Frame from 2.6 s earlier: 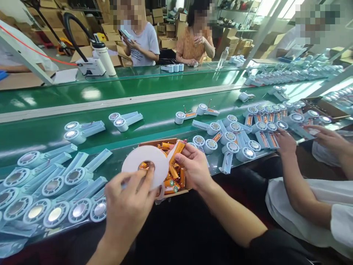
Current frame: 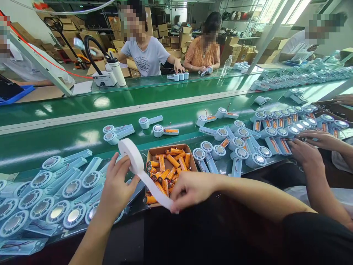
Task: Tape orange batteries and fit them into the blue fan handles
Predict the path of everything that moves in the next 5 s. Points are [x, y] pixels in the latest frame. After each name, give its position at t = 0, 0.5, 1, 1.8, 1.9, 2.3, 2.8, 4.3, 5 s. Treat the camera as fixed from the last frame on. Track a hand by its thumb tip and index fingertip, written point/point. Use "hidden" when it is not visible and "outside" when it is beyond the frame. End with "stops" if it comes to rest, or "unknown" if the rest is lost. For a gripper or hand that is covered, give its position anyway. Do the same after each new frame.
white tape roll: [131, 156] [144, 162] [159, 170] [168, 164] [168, 166] [165, 173] stops
orange battery: hidden [170, 164] [191, 152] [193, 158] [195, 151] [218, 124] [203, 101] [193, 124] [189, 133]
blue handheld fan shell: [149, 121] [149, 121] [149, 121] [149, 121] [149, 121] [149, 121] [169, 115] [187, 123] [183, 133]
right hand: [166, 210]/[174, 208] [169, 173]/[173, 166] [188, 155]/[183, 147] [188, 167]/[182, 160] [190, 156]/[184, 150] [222, 117]/[219, 113] [200, 102]/[197, 105] [193, 126]/[189, 124] [182, 129]/[181, 126]

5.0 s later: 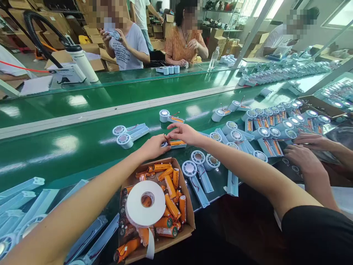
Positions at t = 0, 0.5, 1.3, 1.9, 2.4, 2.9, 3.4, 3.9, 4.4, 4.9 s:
white tape roll: [146, 202] [146, 202] [146, 202] [146, 202] [149, 202] [125, 202] [62, 241] [109, 227] [129, 224] [161, 193]
orange battery: [176, 143] [177, 143] [177, 142] [179, 143] [180, 145] [184, 148] stops
orange battery: hidden hidden hidden hidden hidden hidden hidden [141, 179] [165, 195] [206, 127]
blue handheld fan shell: [168, 144] [167, 144] [171, 145] [168, 148] [171, 146] [177, 142] stops
blue handheld fan shell: [131, 137] [131, 137] [131, 137] [131, 137] [131, 137] [131, 137] [131, 137] [131, 137] [131, 137] [171, 128]
left hand: [169, 146]/[168, 147] [170, 145]/[168, 143] [171, 146]/[167, 148] [170, 138]/[169, 144] [157, 191]/[161, 180] [119, 227]/[123, 209] [90, 257]/[87, 241] [102, 250]/[114, 236] [132, 247]/[145, 227] [169, 138]/[168, 131]
right hand: [168, 137]/[166, 133] [168, 141]/[172, 144] [172, 149]/[173, 136] [172, 152]/[171, 151] unknown

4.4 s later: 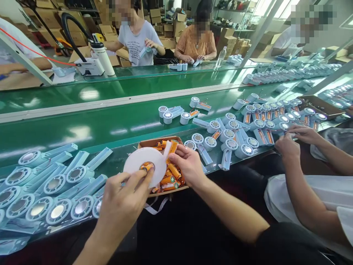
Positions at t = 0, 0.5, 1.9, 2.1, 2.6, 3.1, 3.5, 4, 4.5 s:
white tape roll: [146, 168] [167, 157] [167, 157] [165, 157] [143, 149] [136, 171] [149, 175] [158, 173] [172, 177]
orange battery: [172, 150] [205, 107] hidden [188, 117] stops
orange battery: hidden hidden hidden hidden hidden [164, 147] [179, 147] [181, 159] [242, 111]
blue handheld fan shell: [172, 115] [177, 111] [166, 123] [181, 117] stops
left hand: [147, 183]/[157, 170] [175, 121]/[175, 117] unknown
right hand: [166, 157]/[164, 149] [204, 106]/[205, 96] [166, 129]/[166, 130] [184, 129]/[180, 129] [169, 229]/[177, 227] [162, 154]/[164, 148] [183, 150]/[186, 137] [181, 170]/[180, 156] [227, 124]/[225, 121]

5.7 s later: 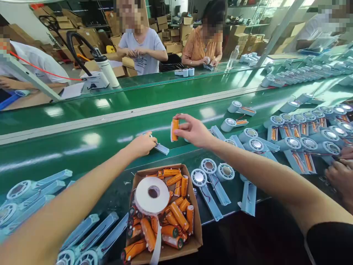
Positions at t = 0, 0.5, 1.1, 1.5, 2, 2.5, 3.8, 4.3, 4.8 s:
white tape roll: [152, 195] [152, 195] [152, 195] [153, 195] [95, 225] [142, 234] [145, 192] stops
orange battery: [175, 130] [158, 146] [150, 123] [151, 141] stops
orange battery: hidden hidden hidden hidden hidden hidden [250, 225] [184, 152] [156, 140]
blue handheld fan shell: [157, 146] [156, 144] [149, 132] [149, 152] stops
blue handheld fan shell: [70, 213] [70, 213] [70, 213] [70, 213] [70, 213] [70, 213] [72, 215] [141, 143] [153, 141]
left hand: [149, 149]/[154, 151] [159, 137]/[161, 139] [155, 123]/[153, 124] [146, 207]/[155, 193] [106, 246]/[113, 232] [132, 258]/[141, 250] [99, 204]/[103, 193] [135, 148]/[141, 151] [154, 137]/[155, 139]
right hand: [173, 133]/[172, 121] [164, 149]/[162, 141] [214, 145]/[211, 135] [204, 153]/[212, 152] outside [185, 206]/[180, 192] [236, 194]/[244, 175] [197, 152]/[201, 132] [160, 140]/[156, 135]

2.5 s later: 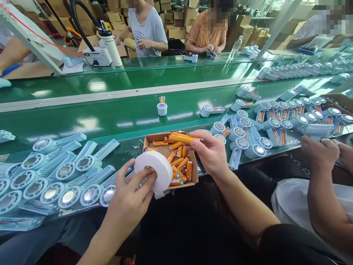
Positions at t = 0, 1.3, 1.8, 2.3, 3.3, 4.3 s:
white tape roll: [153, 172] [153, 151] [153, 151] [153, 151] [151, 151] [129, 165]
orange battery: [185, 138] [232, 140] [193, 99] [164, 108] [176, 117] [176, 117]
blue handheld fan shell: [96, 158] [100, 152] [150, 111] [159, 112] [169, 114] [169, 114]
left hand: [148, 181]/[155, 176] [117, 154]/[117, 150] [142, 119]/[146, 123] [159, 113]/[159, 116] [140, 151]/[152, 154] [124, 160]/[123, 153]
right hand: [190, 142]/[186, 137] [226, 142]/[232, 132] [199, 113]/[203, 100] [164, 115]/[161, 110] [161, 167]/[164, 159] [188, 141]/[181, 134]

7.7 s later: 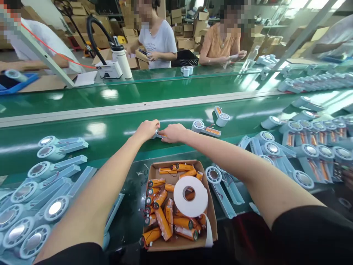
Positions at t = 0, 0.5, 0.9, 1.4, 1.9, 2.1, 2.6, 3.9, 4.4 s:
white tape roll: [190, 196] [191, 196] [153, 228] [153, 218] [165, 209] [167, 212] [185, 199] stops
orange battery: [164, 136] [185, 160] stops
orange battery: hidden hidden hidden [202, 170] [193, 203] [202, 192] [276, 189] hidden [174, 139]
blue handheld fan shell: [158, 135] [174, 159] stops
blue handheld fan shell: [112, 213] [112, 213] [112, 213] [112, 213] [112, 213] [112, 213] [102, 224] [162, 132] [165, 136]
left hand: [157, 127]/[158, 128] [187, 226]/[191, 206] outside/[150, 234] [151, 238]/[157, 227] [146, 233]/[172, 225] [177, 240]/[183, 223] [111, 238]/[111, 219] [163, 127]/[159, 131] [178, 161]/[173, 152]
right hand: [160, 140]/[159, 137] [212, 208]/[221, 213] outside [191, 176]/[196, 170] [186, 245]/[183, 220] [202, 203]/[200, 184] [262, 195]/[272, 172] [166, 139]/[164, 137] [192, 156]/[189, 153]

